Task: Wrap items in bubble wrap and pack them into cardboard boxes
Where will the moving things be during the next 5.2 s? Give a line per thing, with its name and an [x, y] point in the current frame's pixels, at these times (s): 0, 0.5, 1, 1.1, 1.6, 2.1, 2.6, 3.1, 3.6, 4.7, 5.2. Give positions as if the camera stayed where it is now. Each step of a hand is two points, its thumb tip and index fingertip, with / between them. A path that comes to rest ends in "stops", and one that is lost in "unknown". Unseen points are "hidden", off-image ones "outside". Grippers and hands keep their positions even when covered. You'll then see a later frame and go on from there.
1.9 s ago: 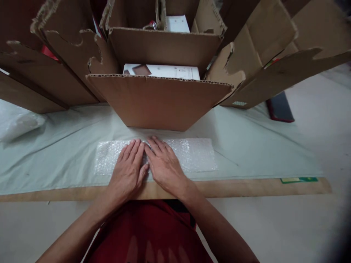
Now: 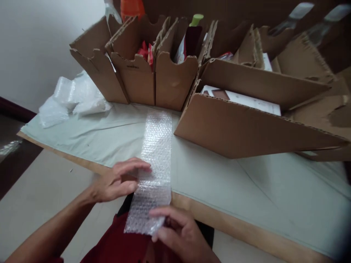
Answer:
long bubble wrap strip: [154, 172] [156, 146] [156, 146] [155, 146] [154, 150] [152, 149] [154, 153] [150, 156] [153, 168] [178, 186] outside
left hand: [137, 176]/[150, 164] [139, 168]/[144, 152] [141, 167]/[144, 157] [144, 173]/[145, 161] [141, 170]/[145, 164] [143, 176]/[146, 167] [144, 164]/[146, 158] [142, 164]/[145, 157] [144, 172]/[147, 161] [173, 185]/[165, 155] [212, 125]/[248, 87]
right hand: [157, 229]/[147, 210] [170, 182]/[168, 167] [164, 180]/[157, 177] [164, 179]/[157, 177] [160, 168]/[157, 166] [161, 179]/[156, 175] [162, 176]/[158, 168] [160, 170]/[161, 157] [162, 173]/[159, 172] [190, 200]/[178, 178] outside

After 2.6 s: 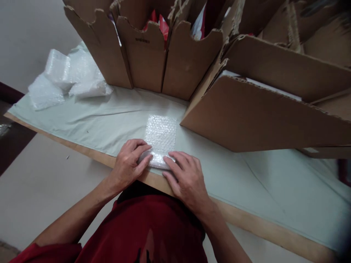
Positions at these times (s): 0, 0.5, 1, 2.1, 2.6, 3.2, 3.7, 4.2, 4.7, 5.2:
long bubble wrap strip: [160, 143] [157, 147] [160, 159] [187, 178] outside outside outside [323, 119] [323, 121] [329, 117]
left hand: [149, 155]/[152, 148] [147, 155]/[151, 148] [150, 162]/[154, 152] [182, 177]/[172, 146] [238, 115]/[308, 65] [228, 108]/[252, 97] [229, 109]/[258, 94] [230, 111]/[261, 94] [228, 113]/[260, 94] [222, 113]/[281, 47]
right hand: [168, 167]/[164, 159] [167, 161]/[168, 148] [169, 165]/[164, 163] [201, 192]/[186, 170] outside outside outside/[350, 123] [349, 115]/[319, 121] [340, 122]/[310, 119] outside

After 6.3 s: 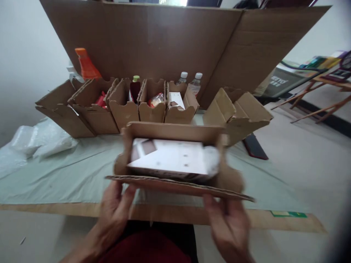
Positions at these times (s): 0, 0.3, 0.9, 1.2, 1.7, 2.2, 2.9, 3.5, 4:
long bubble wrap strip: [211, 160] [209, 138] [266, 182] [258, 172] [231, 144] hidden hidden hidden hidden
open cardboard box with white carton: [175, 164] [172, 141] [238, 162] [234, 150] [223, 129] [211, 115] [212, 107] stops
open cardboard box with torn edge: [180, 104] [180, 104] [180, 104] [180, 104] [180, 104] [180, 104] [180, 104] [184, 126] [226, 169]
left hand: [134, 173]/[135, 162] [136, 158]/[136, 150] [199, 153]/[189, 137] [213, 177]/[204, 153] [204, 172]/[198, 150] [202, 174]/[199, 155] [201, 176]/[198, 153] [174, 180]/[172, 158] [177, 178]/[168, 153]
right hand: [196, 183]/[208, 156] [200, 163]/[211, 140] [233, 199]/[251, 192] [226, 178]/[226, 174] [215, 158]/[221, 160] [212, 141]/[213, 144] [197, 131]/[197, 120] [200, 143]/[194, 142] unknown

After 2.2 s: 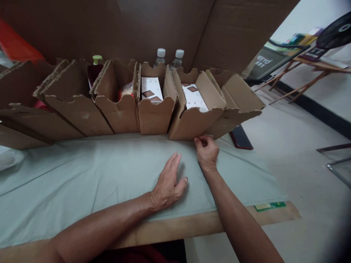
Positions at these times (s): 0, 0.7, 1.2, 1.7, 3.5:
open cardboard box with white carton: [193, 107] [190, 98] stops
open cardboard box with torn edge: [155, 102] [155, 102] [155, 129] [209, 180] [153, 133]
left hand: [184, 179]/[181, 155] [183, 181]/[180, 154] [149, 196]/[145, 169] [152, 195]/[140, 163] [115, 161]/[111, 147]
right hand: [195, 138]/[197, 140] [175, 131]/[175, 116] [175, 152]/[168, 150] unknown

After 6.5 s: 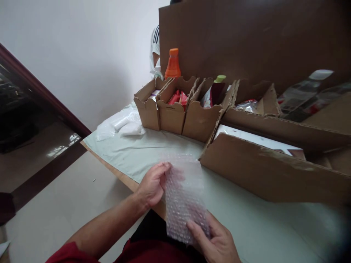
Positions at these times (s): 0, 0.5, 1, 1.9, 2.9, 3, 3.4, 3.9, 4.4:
small bubble wrap pouch: [184, 197] [186, 178] [185, 176] [185, 177] [145, 166] [141, 160] [127, 149] [131, 151] [116, 144]
crumpled bubble wrap piece: [132, 129] [132, 129] [132, 129] [150, 159] [138, 162] [134, 160] [115, 151] [122, 152] [94, 136]
second bubble wrap strip: [121, 123] [121, 123] [121, 123] [121, 123] [121, 123] [121, 123] [121, 123] [119, 117] [173, 159]
left hand: [175, 164]/[174, 170] [134, 137]/[134, 131] [133, 139]/[135, 134] [147, 168]/[146, 155] [136, 175]/[132, 156] [141, 179]/[136, 158] [116, 156]/[117, 156] [121, 159]/[122, 155] [92, 139]/[91, 140]
right hand: [188, 216]/[183, 207] [192, 187]/[192, 180] [191, 187]/[190, 182] [191, 187]/[190, 181] [143, 164]/[140, 157] [132, 163]/[125, 160] [136, 133]/[133, 134] [119, 120]/[116, 117] [179, 159]/[187, 155]

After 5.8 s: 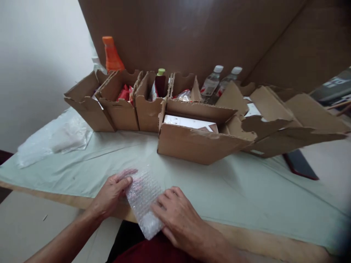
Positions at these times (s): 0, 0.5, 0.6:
second bubble wrap strip: [145, 202] [159, 195] [156, 197]
left hand: [136, 177]/[138, 172] [139, 165]/[136, 158] [138, 160]/[136, 153]
right hand: [161, 223]/[155, 216] [191, 225]/[183, 224] [189, 230]/[180, 230]

